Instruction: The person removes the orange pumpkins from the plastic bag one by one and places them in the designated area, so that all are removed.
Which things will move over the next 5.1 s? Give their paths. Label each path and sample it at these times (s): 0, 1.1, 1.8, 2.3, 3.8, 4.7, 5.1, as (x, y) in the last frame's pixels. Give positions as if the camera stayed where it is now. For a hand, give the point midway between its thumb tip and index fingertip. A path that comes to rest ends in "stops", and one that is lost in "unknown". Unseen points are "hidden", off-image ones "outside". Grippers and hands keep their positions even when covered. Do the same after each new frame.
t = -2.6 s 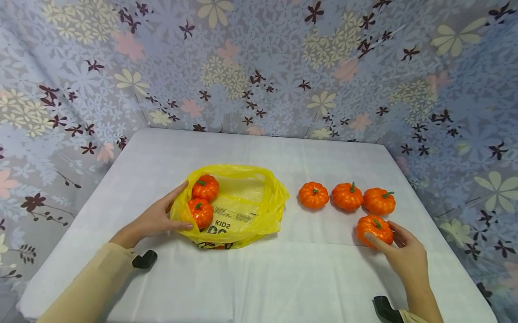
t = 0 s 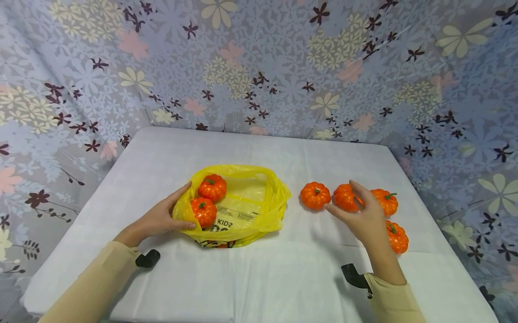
right hand: (345, 191) (301, 192) (274, 194) (261, 195) (216, 209) (213, 211) (221, 206)

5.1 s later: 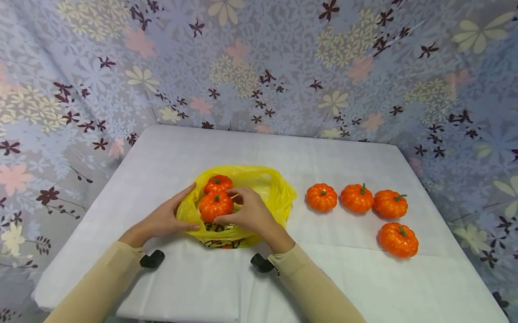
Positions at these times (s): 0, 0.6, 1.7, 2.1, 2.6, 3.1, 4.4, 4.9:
orange pumpkin: (216, 206) (267, 190) (349, 222) (360, 230) (365, 236) (364, 237) hidden (363, 237)
right hand: (227, 206) (279, 192) (361, 221) (370, 232) (375, 240) (376, 238) (346, 196) (319, 187)

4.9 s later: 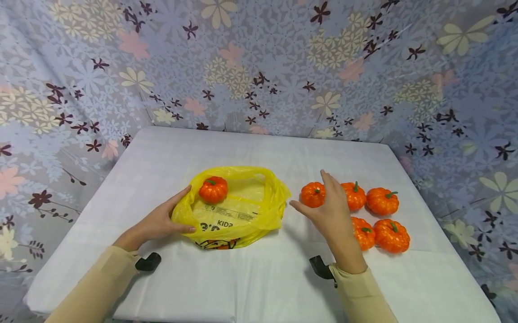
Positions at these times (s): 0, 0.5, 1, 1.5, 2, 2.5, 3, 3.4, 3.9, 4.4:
right hand: (313, 186) (291, 184) (269, 186) (249, 191) (235, 192) (225, 194) (223, 193) (224, 193) (227, 194) (234, 194)

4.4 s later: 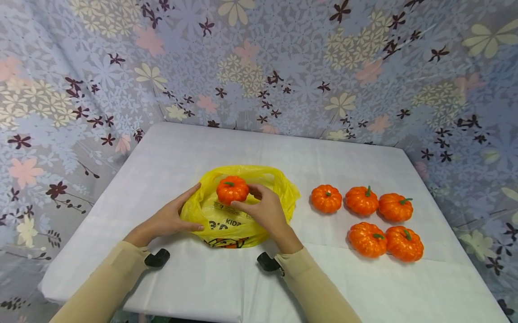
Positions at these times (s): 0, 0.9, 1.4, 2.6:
orange pumpkin: (232, 190) (283, 197) (312, 212) (325, 228)
right hand: (245, 193) (296, 202) (325, 218) (337, 237)

